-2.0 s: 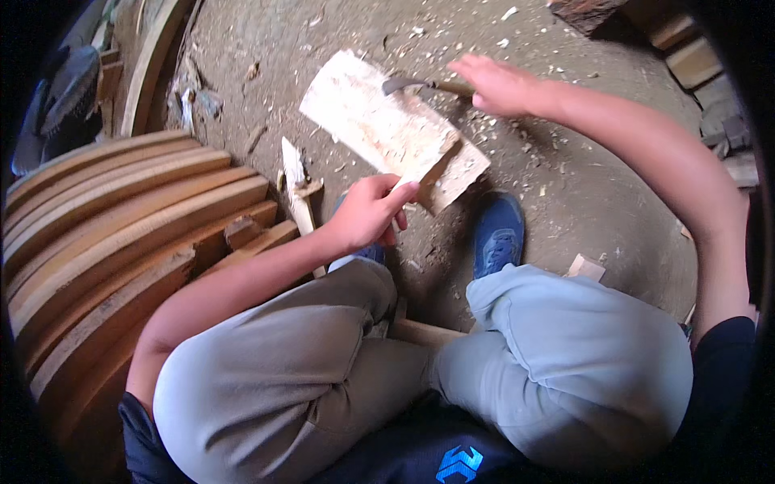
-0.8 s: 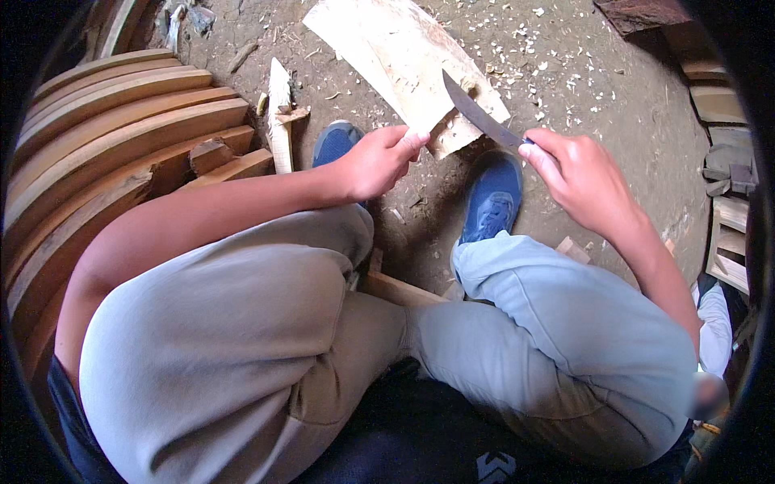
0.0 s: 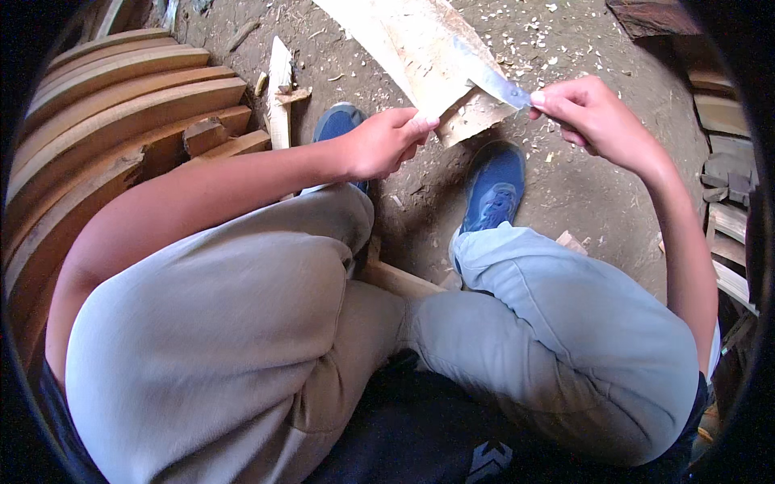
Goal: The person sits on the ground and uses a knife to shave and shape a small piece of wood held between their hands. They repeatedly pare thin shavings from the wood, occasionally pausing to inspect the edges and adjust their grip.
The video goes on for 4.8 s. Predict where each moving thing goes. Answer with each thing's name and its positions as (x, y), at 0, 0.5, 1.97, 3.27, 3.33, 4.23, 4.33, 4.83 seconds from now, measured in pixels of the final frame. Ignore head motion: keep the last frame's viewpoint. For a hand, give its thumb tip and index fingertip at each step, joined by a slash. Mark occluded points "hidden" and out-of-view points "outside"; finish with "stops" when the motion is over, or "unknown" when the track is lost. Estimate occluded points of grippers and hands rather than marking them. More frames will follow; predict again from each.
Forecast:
curved knife with wooden handle: (509, 93) (504, 112) (486, 82) (464, 77) (462, 76) (495, 100) (495, 102) (478, 96)
right hand: (539, 100)/(547, 126) (541, 126)/(544, 128) (518, 95)/(523, 97) (487, 85)/(496, 90) (488, 86)/(498, 92) (515, 111)/(534, 134) (518, 113)/(536, 133) (501, 108)/(516, 124)

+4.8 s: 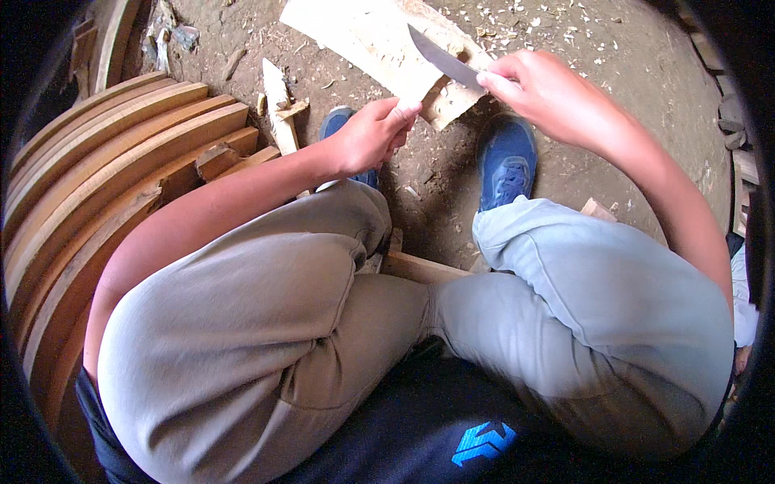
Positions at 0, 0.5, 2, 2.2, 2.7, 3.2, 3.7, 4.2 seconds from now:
curved knife with wooden handle: (463, 74) (484, 50) (509, 76) (510, 73) (505, 23) (469, 70) (464, 65) (471, 46)
small pale wooden stick: (406, 104) (415, 101) (460, 117) (460, 119) (429, 108) (438, 109) (440, 107) (455, 114)
left hand: (419, 103)/(409, 129) (419, 97)/(416, 132) (476, 102)/(456, 131) (469, 95)/(456, 124) (430, 85)/(434, 117) (443, 88)/(440, 117) (445, 84)/(437, 118) (451, 79)/(448, 115)
right hand: (486, 81)/(509, 95) (517, 72)/(507, 65) (571, 135)/(533, 86) (575, 136)/(537, 84) (591, 62)/(546, 25) (528, 94)/(499, 77) (535, 109)/(506, 74) (534, 87)/(500, 53)

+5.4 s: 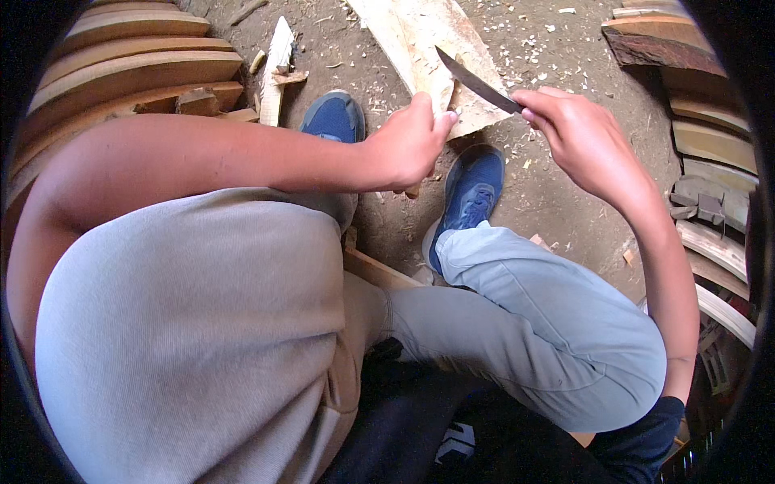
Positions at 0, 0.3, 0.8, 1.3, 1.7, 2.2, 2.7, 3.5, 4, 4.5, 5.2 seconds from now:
curved knife with wooden handle: (496, 99) (494, 102) (488, 93) (495, 83) (496, 90) (495, 87) (504, 64) (563, 63) (573, 64) (568, 68) (549, 59)
small pale wooden stick: (431, 125) (431, 126) (429, 120) (430, 120) (426, 118) (425, 115) (437, 112) (455, 139) (465, 125) (461, 139) (444, 118)
left hand: (456, 112)/(429, 127) (457, 114)/(429, 127) (449, 115)/(419, 120) (451, 114)/(423, 123) (448, 110)/(424, 127) (445, 104)/(428, 129) (454, 110)/(436, 130) (495, 113)/(463, 149) (498, 97)/(473, 132) (497, 90)/(488, 126) (457, 90)/(451, 127)
right hand: (536, 114)/(526, 102) (536, 116)/(525, 105) (540, 105)/(521, 98) (518, 83)/(501, 86) (524, 94)/(515, 87) (523, 102)/(509, 86) (528, 90)/(523, 71) (521, 88)/(522, 68) (525, 88)/(531, 57) (523, 97)/(524, 70) (540, 84)/(534, 79)

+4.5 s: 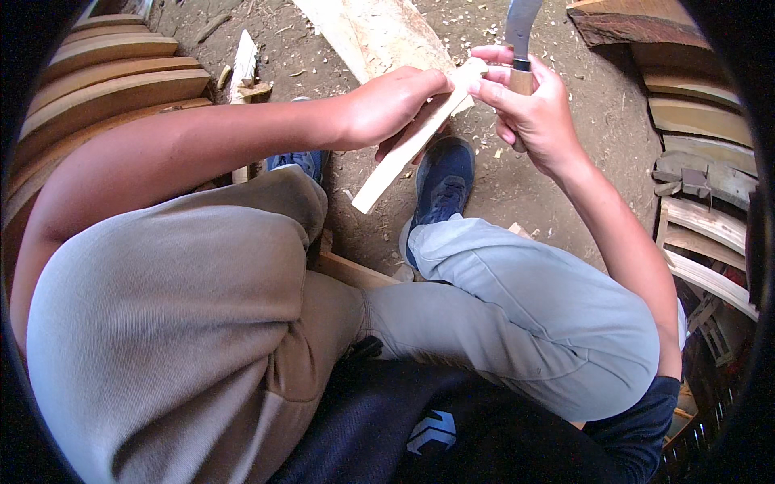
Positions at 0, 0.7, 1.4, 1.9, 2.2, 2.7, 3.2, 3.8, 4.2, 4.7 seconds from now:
curved knife with wooden handle: (521, 48) (504, 44) (443, 93) (434, 88) (431, 83) (436, 73) (446, 95) (439, 89) (426, 93) (417, 88)
small pale wooden stick: (418, 133) (400, 114) (394, 114) (402, 114) (404, 113) (398, 115) (382, 112) (376, 107) (364, 102) (355, 115)
left hand: (450, 80)/(446, 117) (410, 85)/(409, 122) (397, 91)/(396, 124) (410, 94)/(403, 122) (412, 90)/(403, 122) (405, 100)/(397, 119) (389, 94)/(385, 125) (382, 91)/(379, 124) (363, 99)/(363, 129) (354, 122)/(349, 146)
right hand: (475, 83)/(476, 57) (496, 69)/(492, 66) (471, 119)/(445, 87) (478, 134)/(449, 94) (479, 135)/(455, 88) (485, 118)/(464, 81) (469, 101)/(467, 92) (465, 96)/(461, 91) (453, 93)/(452, 91) (455, 91)/(450, 85)

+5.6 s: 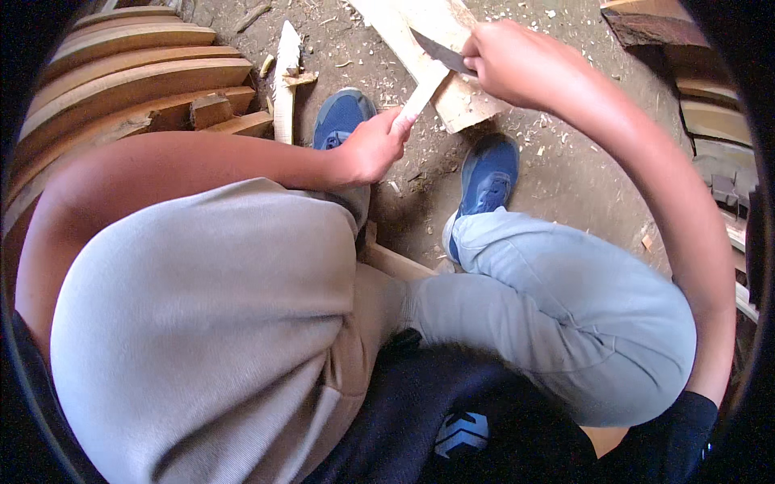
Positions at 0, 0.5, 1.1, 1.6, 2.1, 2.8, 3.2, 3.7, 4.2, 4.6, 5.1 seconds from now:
curved knife with wooden handle: (458, 63) (476, 79) (487, 74) (480, 81) (491, 75) (481, 76) (491, 63) (490, 74) (477, 71) (496, 55) (489, 73)
right hand: (482, 63)/(481, 61) (500, 80)/(499, 77) (509, 73)/(502, 69) (508, 83)/(508, 80) (502, 73)/(497, 83) (519, 84)/(509, 81) (510, 66)/(504, 61) (530, 79)/(516, 74) (518, 74)/(503, 72) (515, 57)/(507, 50) (530, 83)/(513, 78)

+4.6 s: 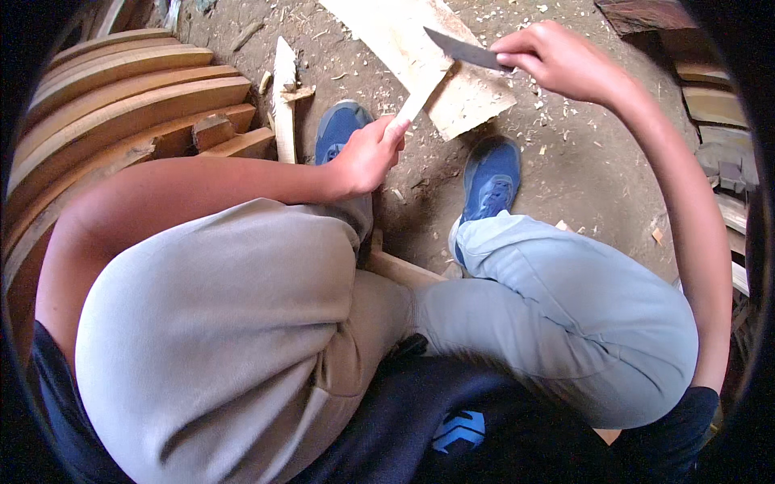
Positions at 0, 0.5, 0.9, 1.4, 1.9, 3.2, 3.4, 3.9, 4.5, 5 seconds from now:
curved knife with wooden handle: (484, 58) (479, 77) (464, 77) (475, 66) (479, 80) (484, 80) (487, 79) (489, 79) (490, 77) (505, 56)
small pale wooden stick: (407, 113) (408, 112) (401, 113) (405, 112) (409, 110) (423, 105) (430, 105) (424, 107) stops
left hand: (405, 121)/(398, 144) (408, 119)/(398, 144) (399, 120)/(393, 145) (404, 119)/(398, 146) (409, 112)/(403, 140) (434, 96)/(422, 120) (440, 98)/(429, 129) (435, 97)/(429, 129) stops
right hand: (503, 59)/(496, 52) (521, 84)/(504, 79) (508, 84)/(490, 76) (502, 73)/(497, 68) (515, 92)/(503, 84) (519, 122)/(491, 86) (518, 122)/(494, 87) (524, 116)/(497, 84) (519, 121)/(495, 83) (536, 107)/(509, 67)

